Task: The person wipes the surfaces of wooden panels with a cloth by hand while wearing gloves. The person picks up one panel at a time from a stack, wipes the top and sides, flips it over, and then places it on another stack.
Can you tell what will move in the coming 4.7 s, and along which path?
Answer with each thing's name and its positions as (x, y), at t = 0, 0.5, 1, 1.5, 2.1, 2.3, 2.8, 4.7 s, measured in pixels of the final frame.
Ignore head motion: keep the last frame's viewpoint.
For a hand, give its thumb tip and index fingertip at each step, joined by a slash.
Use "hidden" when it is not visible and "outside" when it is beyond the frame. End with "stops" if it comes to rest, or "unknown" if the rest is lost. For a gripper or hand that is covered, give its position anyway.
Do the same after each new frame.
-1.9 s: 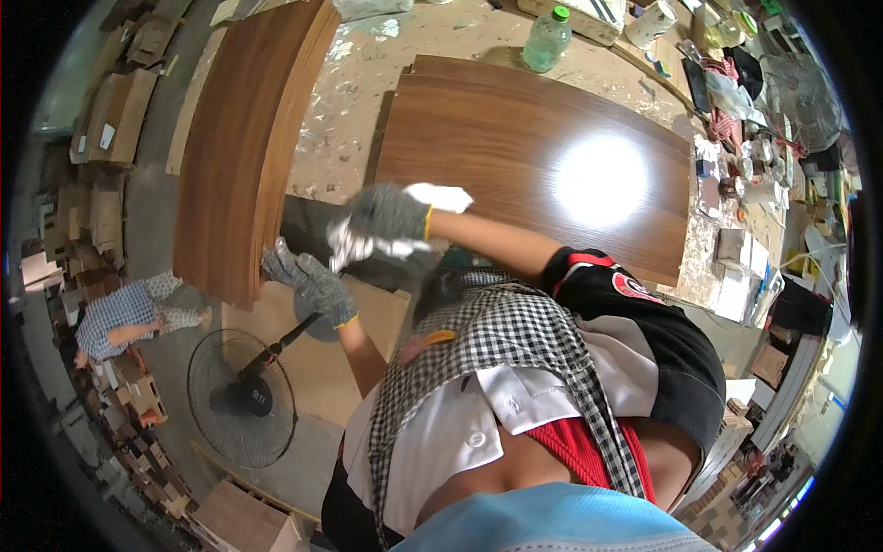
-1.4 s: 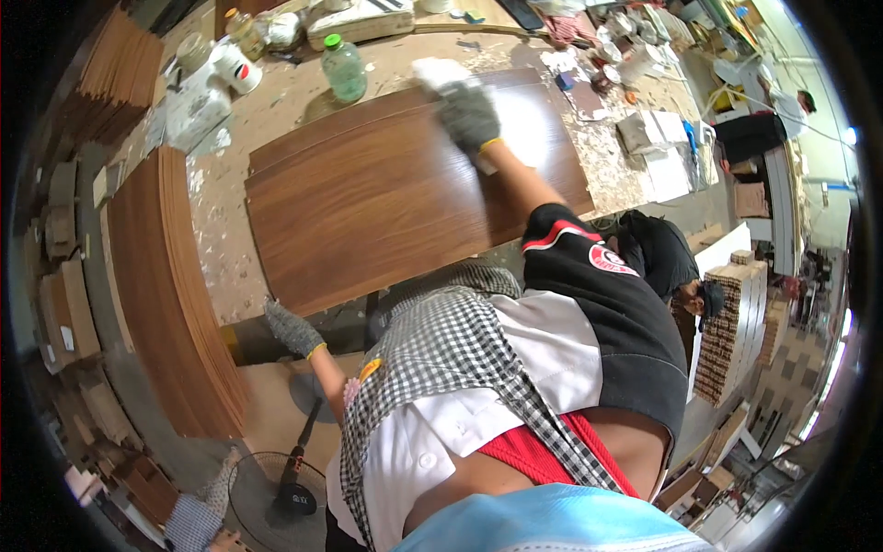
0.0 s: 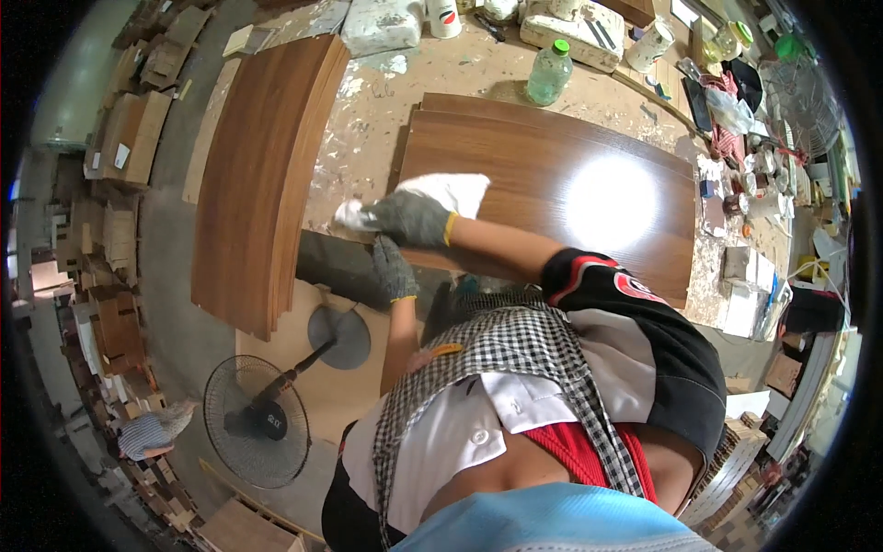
white cloth: (421, 197) (457, 160) (688, 303) (592, 203) (583, 203) stops
blue sanding block: (708, 189) (708, 189) (708, 189) (708, 189) (707, 183) (715, 198) (697, 190) (690, 300)
brown wooden panel: (545, 200) (548, 210) (540, 225) (610, 238) (591, 222) (595, 223) (604, 225) (633, 240)
left hand: (386, 235)/(385, 224) (380, 230)/(378, 217) (360, 238)/(356, 229) (553, 256)/(551, 217) (566, 285)/(602, 268) stops
right hand: (381, 225)/(363, 217) (433, 190)/(432, 168) (694, 290)/(695, 285) (636, 202)/(628, 186) (703, 178)/(706, 172) (712, 197)/(716, 194) (693, 192)/(694, 179) (687, 302)/(692, 287)

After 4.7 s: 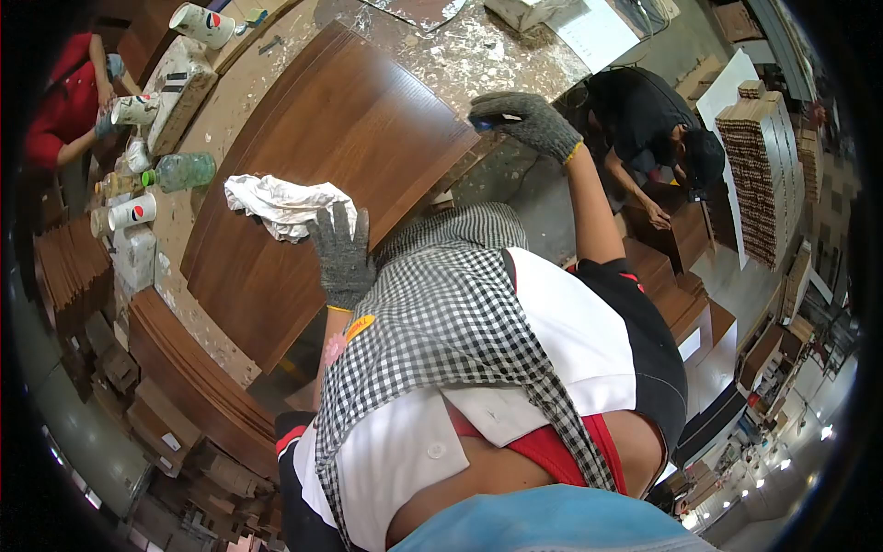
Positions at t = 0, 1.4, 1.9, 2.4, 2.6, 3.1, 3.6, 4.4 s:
blue sanding block: (483, 121) (422, 182) (304, 308) (286, 310) hidden hidden hidden (182, 297)
brown wooden panel: (324, 193) (302, 213) (294, 231) (280, 247) (277, 255) (260, 268) stops
left hand: (363, 252)/(362, 212) (253, 297)/(223, 300) (249, 295)/(232, 295) (251, 294)/(237, 294) (253, 291)/(236, 289) (237, 328)/(232, 327) (236, 334)/(230, 334) (237, 341)/(234, 341)
right hand: (488, 123)/(471, 107) (433, 185)/(434, 165) (344, 295)/(323, 292) (325, 300)/(304, 294) (304, 331)/(286, 328) (289, 353)/(280, 348) (243, 330)/(234, 328) (189, 272)/(186, 262)

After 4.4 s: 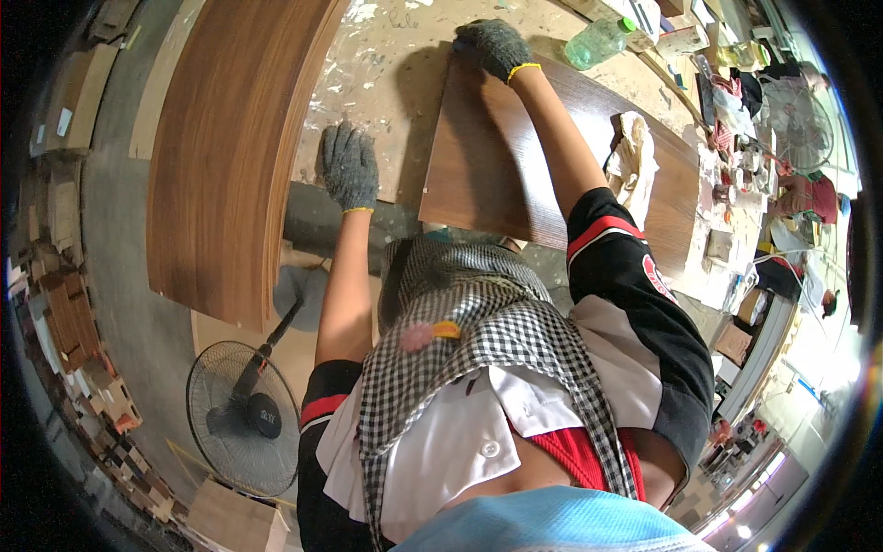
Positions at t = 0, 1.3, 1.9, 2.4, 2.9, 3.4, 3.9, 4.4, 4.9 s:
white cloth: (632, 166) (632, 166) (632, 166) (632, 166) (632, 166) (632, 166) (632, 166) (632, 166) (687, 162)
blue sanding block: (459, 46) hidden hidden hidden hidden hidden hidden (712, 198) (712, 198)
brown wooden panel: (559, 163) (592, 183) (590, 184) (593, 188) (591, 186) (594, 182) (590, 182) (615, 190) (577, 174)
left hand: (367, 139)/(358, 134) (581, 176)/(571, 134) (594, 208)/(596, 171) (583, 203)/(593, 170) (587, 199)/(594, 171) (601, 204)/(606, 165) (588, 201)/(594, 172) (571, 185)/(575, 159) (423, 181)/(406, 177)
right hand: (459, 45)/(461, 37) (595, 83)/(595, 77) (659, 131)/(661, 132) (691, 162)/(690, 160) (662, 139)/(660, 142) (519, 64)/(516, 65) (675, 147)/(674, 145) (661, 176)/(663, 157) (671, 156)/(674, 143)

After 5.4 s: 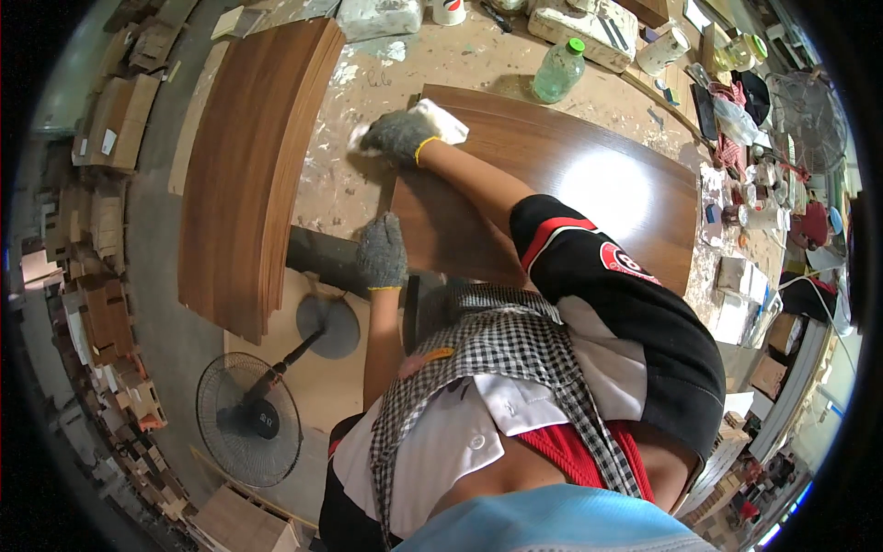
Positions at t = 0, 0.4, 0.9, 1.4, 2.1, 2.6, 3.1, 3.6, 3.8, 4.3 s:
white cloth: (418, 127) (432, 167) (430, 115) (450, 109) (414, 208) (446, 240) (414, 194) (449, 261) (400, 256) (503, 294)
left hand: (388, 221)/(386, 223) (391, 243)/(387, 239) (391, 239)/(392, 229) (394, 241)/(393, 230) (350, 265)/(375, 246) (351, 224)/(375, 217) (361, 258)/(380, 238) (379, 217)/(392, 212) (375, 235)/(383, 222) (397, 226)/(400, 215)
right hand: (381, 147)/(377, 141) (421, 185)/(400, 161) (410, 117)/(410, 114) (422, 108)/(420, 103) (380, 242)/(370, 229) (421, 270)/(397, 256) (401, 216)/(401, 186) (515, 292)/(505, 271) (419, 270)/(398, 255) (523, 290)/(515, 263)

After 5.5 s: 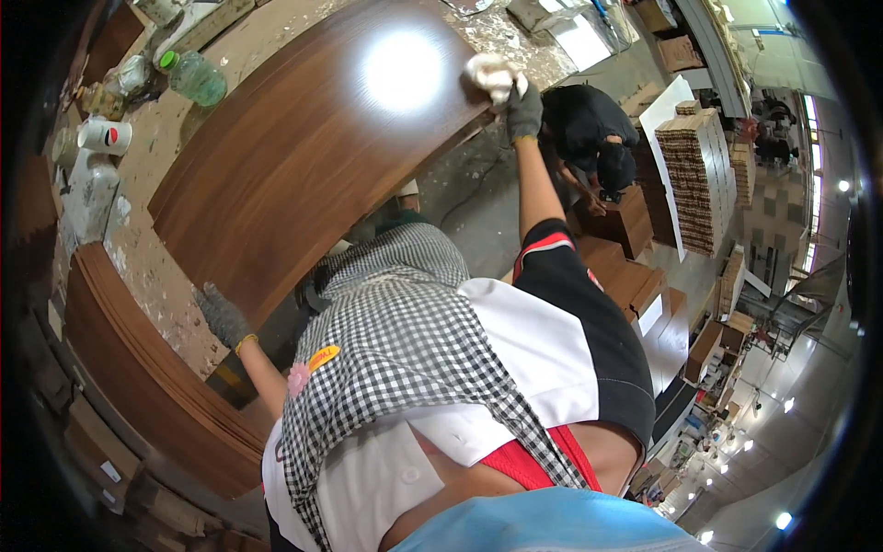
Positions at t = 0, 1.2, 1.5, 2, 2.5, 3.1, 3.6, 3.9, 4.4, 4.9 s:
white cloth: (491, 77) (436, 26) (434, 39) (403, 14) (394, 2) (386, 2) outside (428, 32) (405, 6) (480, 46)
brown wooden panel: (320, 159) (332, 129) (333, 124) (347, 111) (342, 110) (340, 112) (334, 116) (338, 117) stops
left hand: (206, 286)/(194, 290) (363, 191)/(373, 148) (397, 172)/(404, 126) (397, 166)/(417, 127) (400, 166)/(417, 131) (431, 147)/(436, 114) (425, 144)/(433, 115) (425, 150)/(434, 116) (419, 153)/(436, 114) (347, 145)/(327, 120)
right hand: (508, 87)/(513, 80) (447, 43)/(447, 34) (447, 55)/(445, 43) (425, 33)/(420, 27) (407, 17)/(408, 18) (390, 12)/(387, 9) outside (435, 44)/(437, 38) (409, 23)/(407, 17) (475, 59)/(478, 51)

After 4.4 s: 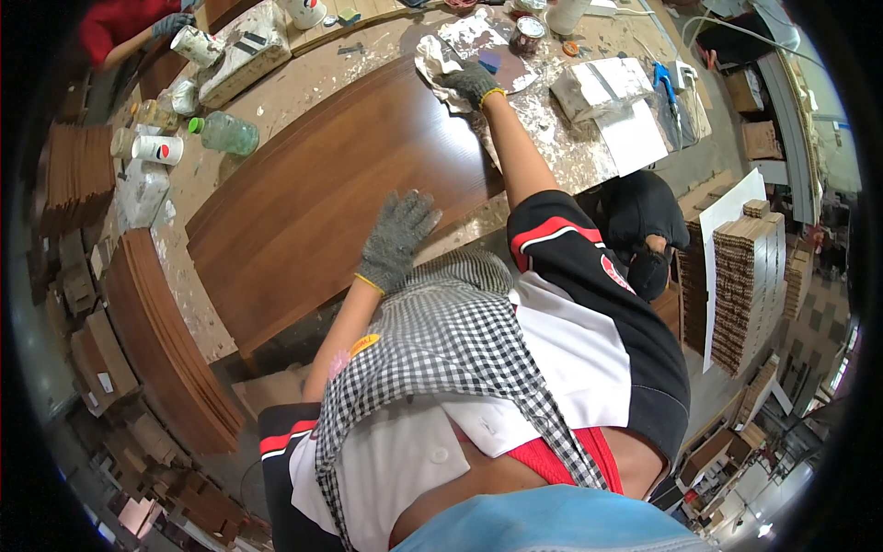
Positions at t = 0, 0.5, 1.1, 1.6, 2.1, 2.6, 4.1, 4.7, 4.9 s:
white cloth: (441, 68) (515, 129) (408, 41) (200, 259) (453, 87) (463, 50) outside (149, 255) (114, 342)
brown wooden panel: (345, 204) (338, 207) (305, 221) (326, 204) (340, 206) (302, 218) (237, 279) (252, 249) (267, 239)
left hand: (416, 247)/(438, 214) (339, 239)/(324, 213) (221, 285)/(214, 295) (219, 286)/(217, 294) (212, 278)/(221, 287) (186, 279)/(201, 298) (149, 333)/(132, 331) (146, 326)/(142, 312) (139, 309)/(131, 287)
right hand: (441, 91)/(446, 79) (505, 145)/(514, 132) (403, 67)/(401, 50) (225, 256)/(212, 252) (439, 115)/(450, 104) (434, 77)/(458, 71) (594, 22)/outside (169, 258)/(178, 245) (136, 347)/(135, 327)

